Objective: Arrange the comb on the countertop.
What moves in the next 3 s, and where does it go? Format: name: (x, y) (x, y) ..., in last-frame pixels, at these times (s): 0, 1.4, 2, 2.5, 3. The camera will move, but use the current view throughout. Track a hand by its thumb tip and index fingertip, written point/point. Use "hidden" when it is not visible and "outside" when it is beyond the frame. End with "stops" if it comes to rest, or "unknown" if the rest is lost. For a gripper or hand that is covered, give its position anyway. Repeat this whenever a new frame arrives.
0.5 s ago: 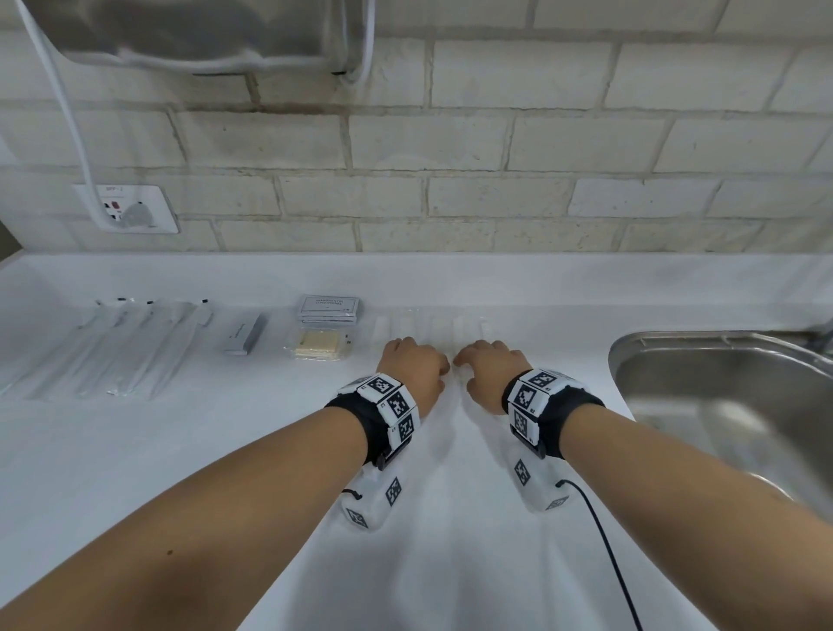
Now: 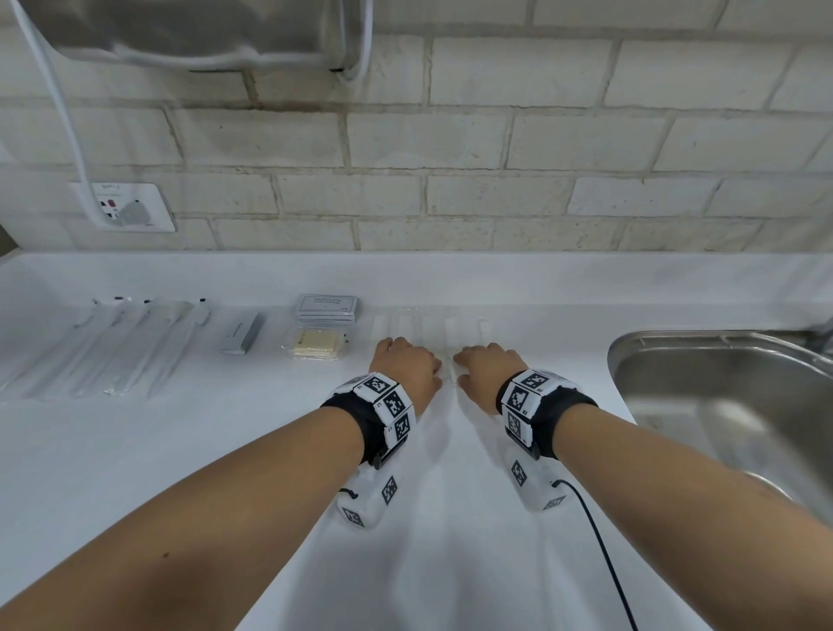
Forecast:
left hand: (434, 374)/(422, 382) (463, 379)/(458, 385) (462, 380)/(465, 378) (461, 381)/(465, 378) (457, 379)/(458, 370)
right hand: (463, 371)/(459, 362) (510, 383)/(497, 366) (511, 383)/(485, 352) (511, 381)/(485, 353) (496, 382)/(485, 345)

